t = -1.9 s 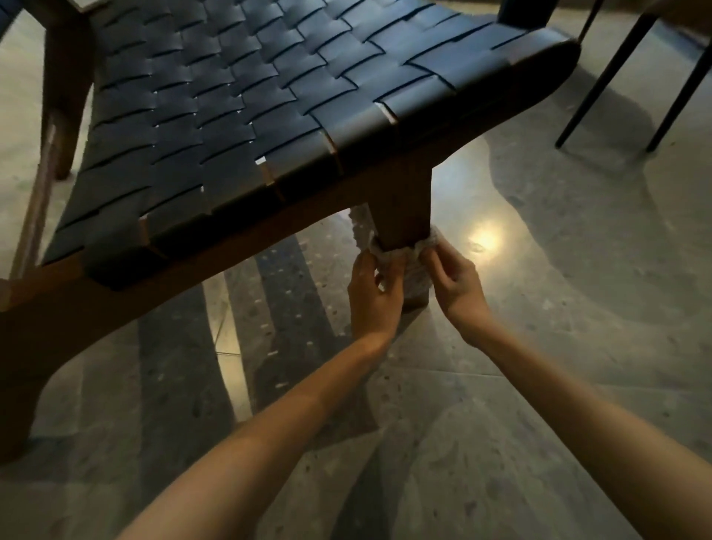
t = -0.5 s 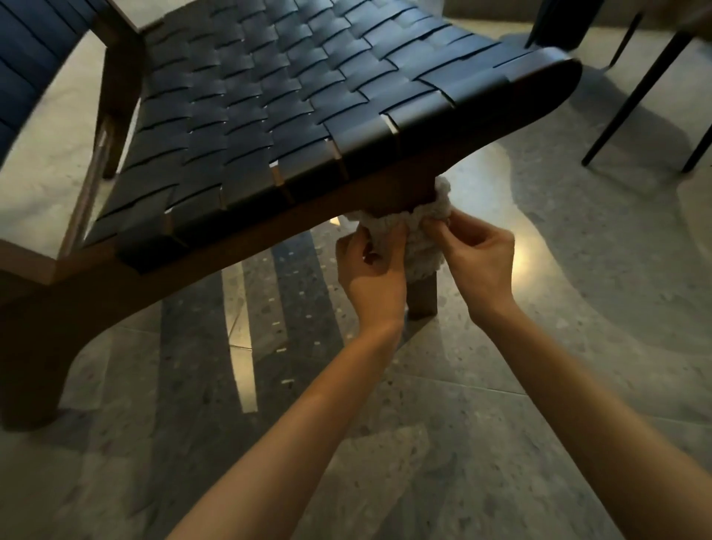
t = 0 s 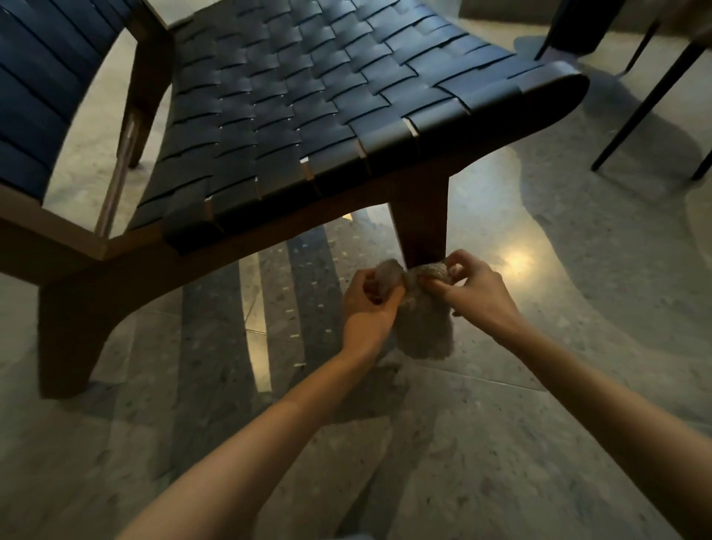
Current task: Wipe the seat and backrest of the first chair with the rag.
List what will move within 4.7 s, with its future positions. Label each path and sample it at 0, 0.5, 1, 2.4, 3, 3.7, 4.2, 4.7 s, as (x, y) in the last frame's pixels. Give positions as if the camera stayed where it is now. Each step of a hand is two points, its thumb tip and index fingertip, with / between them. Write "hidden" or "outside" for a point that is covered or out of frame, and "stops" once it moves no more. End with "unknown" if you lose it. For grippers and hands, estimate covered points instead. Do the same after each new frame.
gray fluffy rag: (419, 306) (259, 363) (55, 362) (65, 386) (77, 301) (66, 380) (176, 361) (139, 283)
left hand: (402, 285)/(389, 276) (243, 327)/(222, 292) (15, 337)/outside (51, 378)/(42, 348) (80, 296)/(27, 258) (49, 379)/(28, 356) (163, 363)/(154, 357) (119, 291)/(110, 291)
right hand: (420, 276)/(435, 268) (261, 333)/(281, 312) (109, 349)/(112, 356) (67, 381)/(75, 365) (115, 307)/(115, 300) (71, 371)/(77, 371) (185, 365)/(190, 355) (162, 262)/(160, 266)

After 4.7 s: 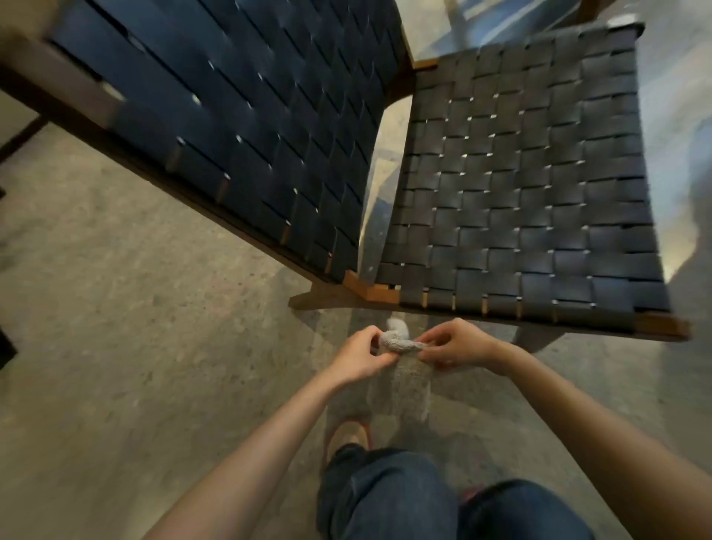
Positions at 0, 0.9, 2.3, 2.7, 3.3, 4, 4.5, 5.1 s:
gray fluffy rag: (404, 354) (177, 97) (189, 59) (208, 48) (301, 159) (314, 171) (276, 134) outside
left hand: (398, 356)/(388, 345) (114, 61)/(119, 65) outside outside outside outside outside outside
right hand: (418, 357)/(411, 347) (283, 49)/(334, 77) (182, 37)/(210, 18) (194, 64)/(203, 11) (294, 145)/(311, 150) (315, 167)/(332, 148) (278, 139)/(287, 104) outside

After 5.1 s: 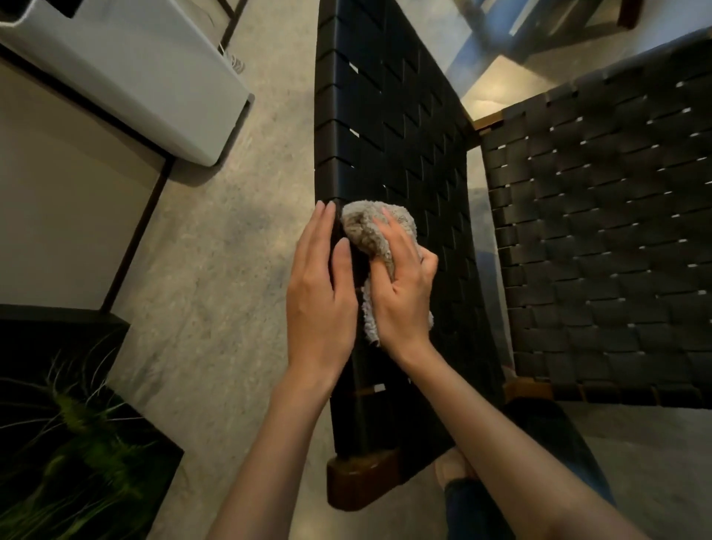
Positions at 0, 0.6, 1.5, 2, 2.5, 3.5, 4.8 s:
gray fluffy rag: (376, 247) (462, 272) (453, 273) (425, 259) (382, 160) (357, 75) (382, 60)
left hand: (345, 241)/(332, 200) (365, 215)/(346, 162) (364, 214)/(346, 166) (359, 209)/(349, 166) (335, 135)/(321, 105) (325, 90)/(314, 64) (338, 62)/(324, 32)
right hand: (378, 255)/(380, 213) (468, 265)/(476, 248) (455, 266)/(463, 244) (428, 256)/(437, 230) (375, 171)/(388, 126) (348, 70)/(357, 30) (376, 57)/(386, 25)

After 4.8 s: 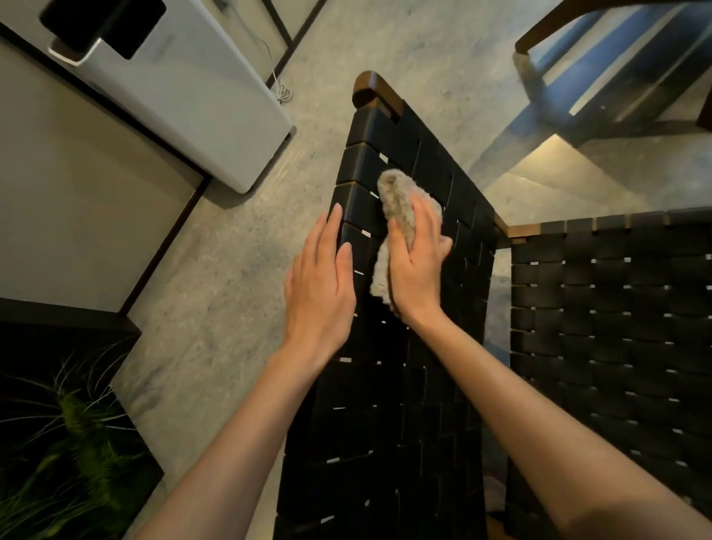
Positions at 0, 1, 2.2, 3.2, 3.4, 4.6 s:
gray fluffy rag: (400, 223) (449, 231) (333, 403) outside outside (476, 391)
left hand: (345, 243)/(338, 203) (369, 209)/(357, 157) (310, 502)/(281, 434) outside outside (479, 507)/(475, 498)
right hand: (394, 221)/(411, 186) (455, 215)/(465, 204) (326, 407)/(316, 366) outside outside (462, 402)/(468, 374)

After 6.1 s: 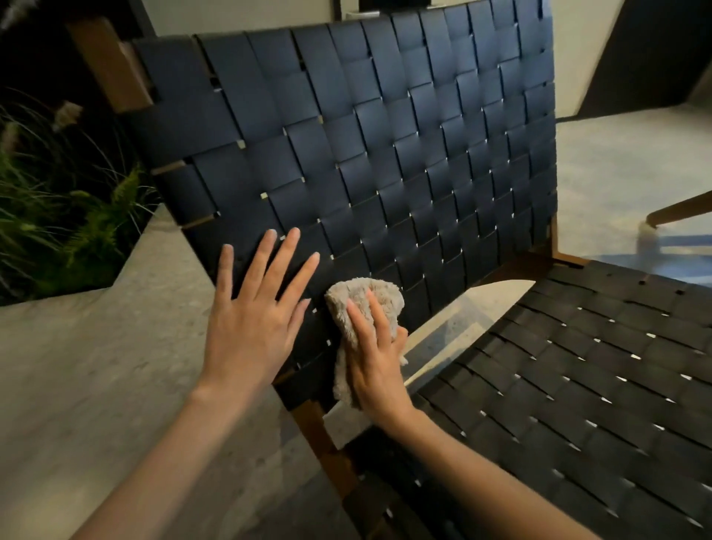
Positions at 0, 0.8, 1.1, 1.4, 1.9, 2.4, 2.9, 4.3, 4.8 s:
gray fluffy rag: (362, 321) (340, 272) (377, 202) (298, 253) (273, 200) (284, 104) (266, 97) (499, 154) (474, 222)
left hand: (304, 292)/(312, 247) (249, 292)/(231, 233) (238, 260)/(215, 193) (224, 260)/(197, 194) (209, 228)/(155, 146) (197, 197)/(106, 100) (212, 187)/(168, 102) (452, 167)/(460, 116) (454, 190)/(469, 149)
right hand: (344, 343)/(347, 301) (337, 289)/(327, 241) (372, 215)/(386, 165) (296, 271)/(272, 218) (267, 220)/(232, 155) (282, 113)/(275, 39) (271, 119)/(235, 49) (489, 168)/(497, 131) (464, 238)/(474, 200)

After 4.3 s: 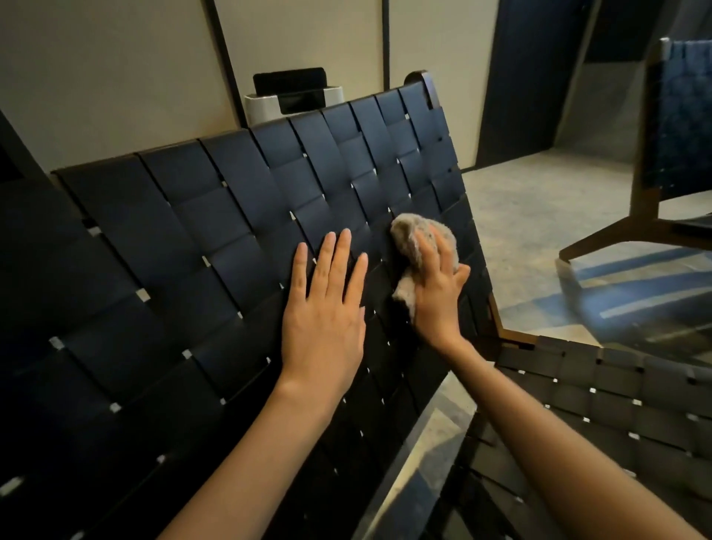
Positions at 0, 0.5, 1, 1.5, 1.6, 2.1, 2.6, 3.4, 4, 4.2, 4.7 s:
gray fluffy rag: (421, 253) (411, 339) (471, 298) (426, 381) (409, 406) outside outside (484, 428) (500, 412) (493, 436) outside
left hand: (369, 295)/(364, 235) (377, 322)/(384, 269) (382, 332)/(390, 284) (361, 386)/(373, 331) (346, 413)/(359, 354) outside outside outside outside/(421, 539) outside outside
right hand: (414, 268)/(413, 228) (403, 358)/(404, 314) (476, 298)/(490, 280) (417, 378)/(445, 356) (398, 403)/(430, 375) outside outside (479, 433)/(478, 414) (493, 416)/(489, 394) (482, 444)/(476, 421) outside

